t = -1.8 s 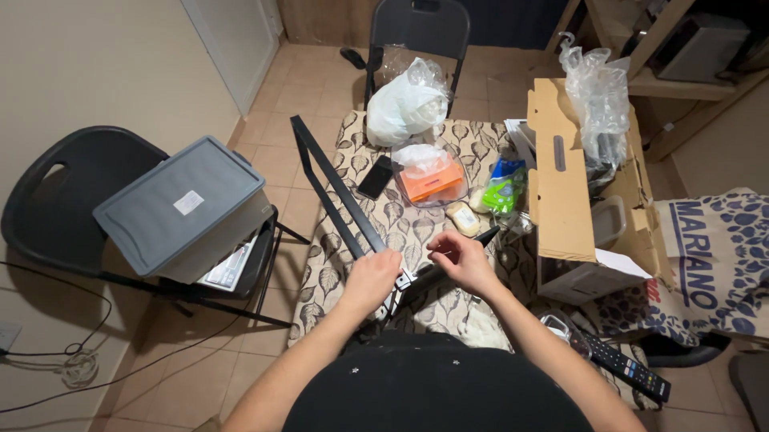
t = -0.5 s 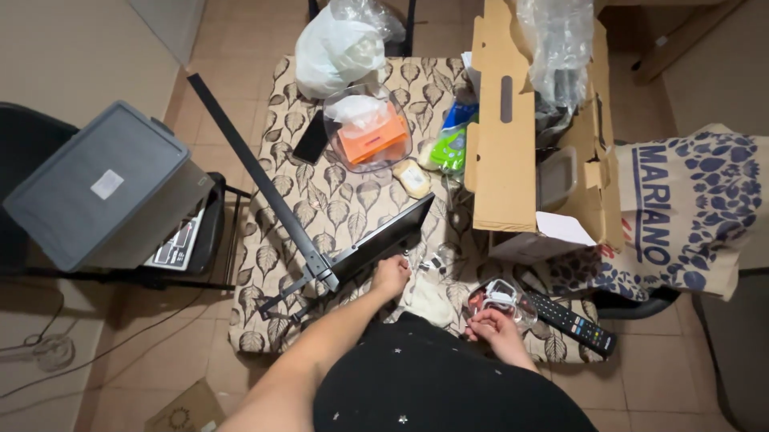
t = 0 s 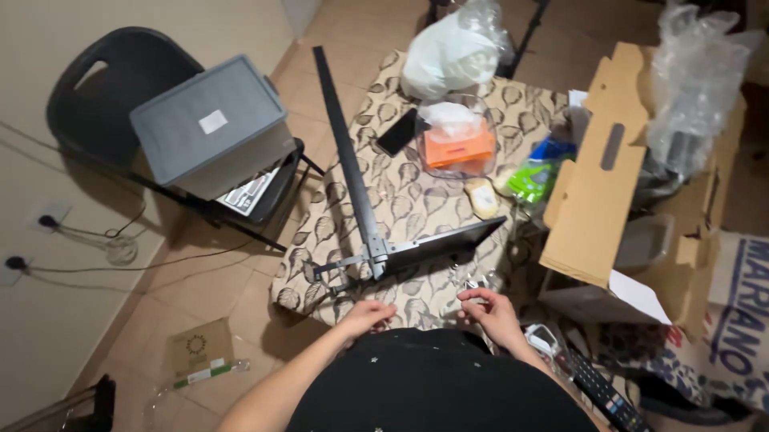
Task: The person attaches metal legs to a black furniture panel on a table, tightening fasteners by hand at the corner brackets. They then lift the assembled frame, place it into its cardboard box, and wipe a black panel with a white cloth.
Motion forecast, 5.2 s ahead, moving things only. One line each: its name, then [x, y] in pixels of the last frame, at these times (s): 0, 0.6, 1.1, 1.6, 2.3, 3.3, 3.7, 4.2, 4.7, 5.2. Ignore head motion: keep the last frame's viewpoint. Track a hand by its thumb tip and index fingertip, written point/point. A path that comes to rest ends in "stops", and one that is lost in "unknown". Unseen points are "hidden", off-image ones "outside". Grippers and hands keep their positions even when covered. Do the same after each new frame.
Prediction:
black panel with metal leg frame: [377, 250] [370, 238] [375, 238] [374, 234] [373, 236] [384, 230] [414, 172] [322, 201] [360, 228] [359, 232]
left hand: [395, 308]/[392, 317] [339, 275]/[342, 264] [348, 289]/[343, 270] [373, 270]/[359, 256] [375, 274]/[363, 235] [360, 240]/[352, 233] [306, 227]/[304, 226] [329, 271]/[325, 252] [319, 326]/[319, 313] [230, 307]/[232, 308]
right hand: [464, 307]/[460, 297] [425, 252]/[413, 243] [415, 263]/[413, 253] [383, 270]/[389, 254] [390, 267]/[400, 232] [430, 313]/[427, 307] [447, 253]/[453, 235] [365, 249]/[357, 230] [354, 289]/[338, 275] [372, 289]/[355, 274]

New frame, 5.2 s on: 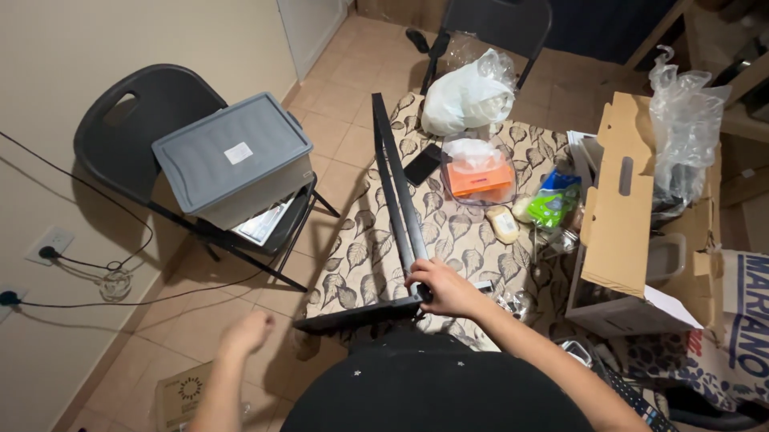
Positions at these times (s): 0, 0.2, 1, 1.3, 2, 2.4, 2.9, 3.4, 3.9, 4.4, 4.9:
left hand: [272, 327]/[271, 329] [282, 315]/[278, 286] [419, 294]/[425, 277] [426, 288]/[429, 276] [429, 280]/[431, 277] [422, 280]/[424, 275] [427, 282]/[427, 280] [407, 268]/[411, 261] [417, 296]/[412, 268] [418, 299]/[417, 280] [431, 306]/[427, 280]
right hand: [426, 303]/[411, 289] [421, 318]/[406, 281] [445, 277]/[435, 273] [438, 282]/[434, 281] [434, 276]/[438, 276] [435, 276]/[437, 274] [436, 281]/[436, 278] [434, 279]/[435, 280] [435, 280]/[435, 280] [439, 283]/[441, 283] [436, 289]/[439, 286]

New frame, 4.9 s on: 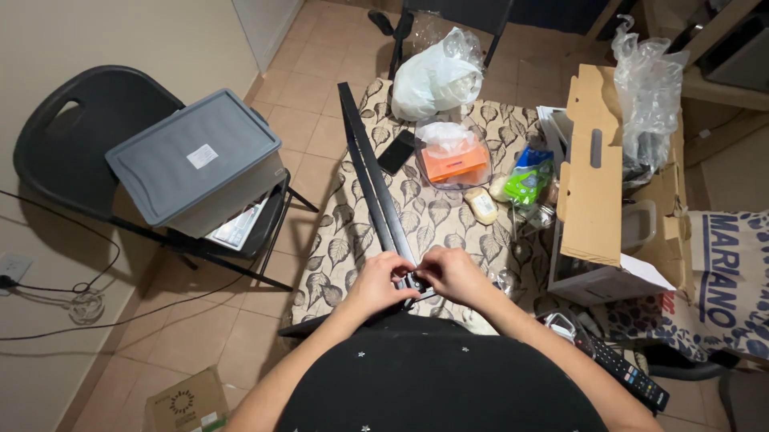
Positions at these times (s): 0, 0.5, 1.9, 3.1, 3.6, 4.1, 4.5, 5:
left hand: [418, 295]/[412, 269] [420, 296]/[413, 269] [392, 264]/[404, 256] [411, 275]/[419, 272] [401, 284]/[404, 276] [403, 308]/[408, 288] [406, 307]/[416, 276] [402, 304]/[414, 263]
right hand: [422, 278]/[425, 275] [425, 279]/[424, 277] [421, 273]/[412, 272] [447, 269]/[439, 274] [414, 266]/[413, 265] [422, 301]/[415, 286] [426, 281]/[420, 274] [420, 261]/[423, 260]

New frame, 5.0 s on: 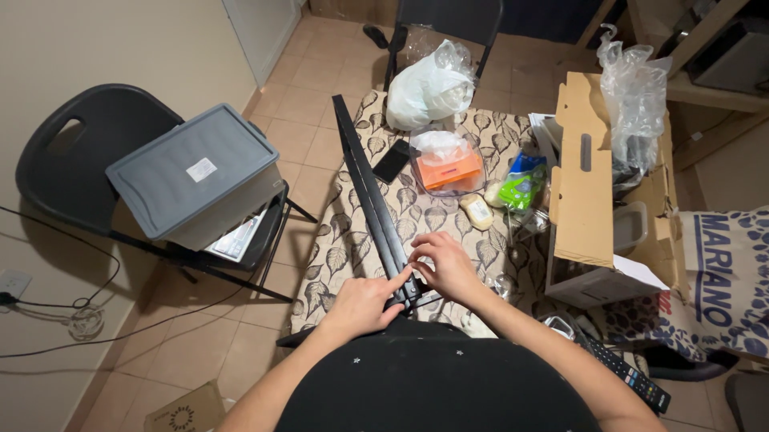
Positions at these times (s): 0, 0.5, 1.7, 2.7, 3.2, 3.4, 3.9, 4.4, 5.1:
left hand: [398, 310]/[409, 269] [383, 310]/[386, 291] [368, 304]/[370, 292] [365, 311]/[359, 288] [360, 305]/[356, 290] [360, 305]/[358, 291] [359, 303]/[357, 291] [361, 303]/[360, 291] [368, 303]/[368, 293]
right hand: [414, 267]/[416, 265] [405, 293]/[412, 290] [429, 286]/[420, 287] [421, 292]/[418, 287] [427, 282]/[430, 277] [406, 270]/[415, 267] [433, 289]/[428, 293] [412, 271]/[417, 270] [430, 286]/[423, 286]

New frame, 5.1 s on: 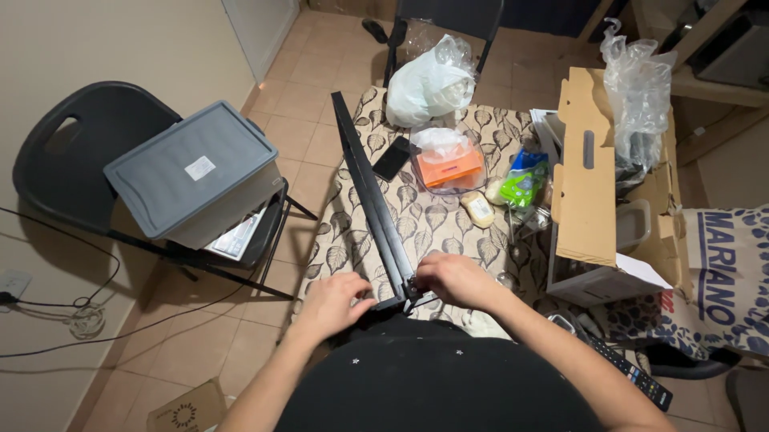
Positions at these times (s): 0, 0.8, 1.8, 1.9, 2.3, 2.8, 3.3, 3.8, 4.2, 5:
black panel with metal leg frame: [389, 246] [389, 244] [390, 236] [391, 236] [392, 237] [406, 251] [404, 258] [398, 263] [400, 254] [395, 253]
small metal fastener: hidden hidden hidden hidden hidden hidden hidden [498, 271] [433, 281] [419, 280]
left hand: [370, 302]/[369, 291] [401, 279]/[405, 275] [413, 277]/[409, 270] [415, 273]/[410, 268] [434, 280]/[422, 271] [469, 324]/[456, 309] [427, 333]/[418, 276] [400, 308]/[401, 289] [411, 304]/[408, 287] [410, 302]/[406, 285]
right hand: [431, 285]/[425, 285] [417, 277]/[414, 273] [442, 265]/[434, 260] [442, 265]/[434, 258] [449, 263]/[439, 262] [461, 315]/[456, 314] [484, 296]/[486, 295] [499, 276]/[500, 273] [436, 283]/[432, 279] [422, 283]/[421, 283]

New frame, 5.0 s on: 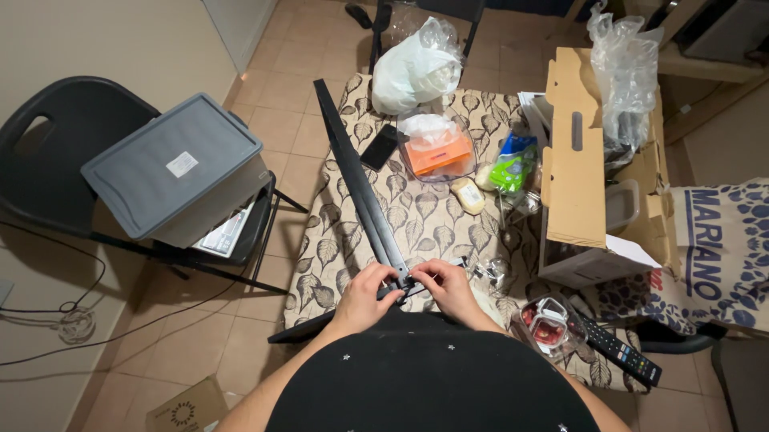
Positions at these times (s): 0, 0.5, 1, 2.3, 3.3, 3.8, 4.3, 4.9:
black panel with metal leg frame: [384, 246] [385, 246] [384, 246] [378, 234] [375, 229] [379, 233] [381, 238] [385, 246]
left hand: [402, 295]/[397, 278] [401, 294]/[396, 277] [400, 294]/[393, 278] [406, 273]/[401, 275] [419, 263]/[400, 267] [406, 287]/[400, 280] [399, 285]/[394, 286] [389, 292]/[386, 297]
right hand: [414, 275]/[412, 276] [413, 275]/[411, 274] [408, 271]/[406, 270] [411, 278]/[421, 254] [504, 255]/[486, 250] [414, 302]/[418, 282] [395, 296]/[407, 284] [403, 290]/[412, 296]

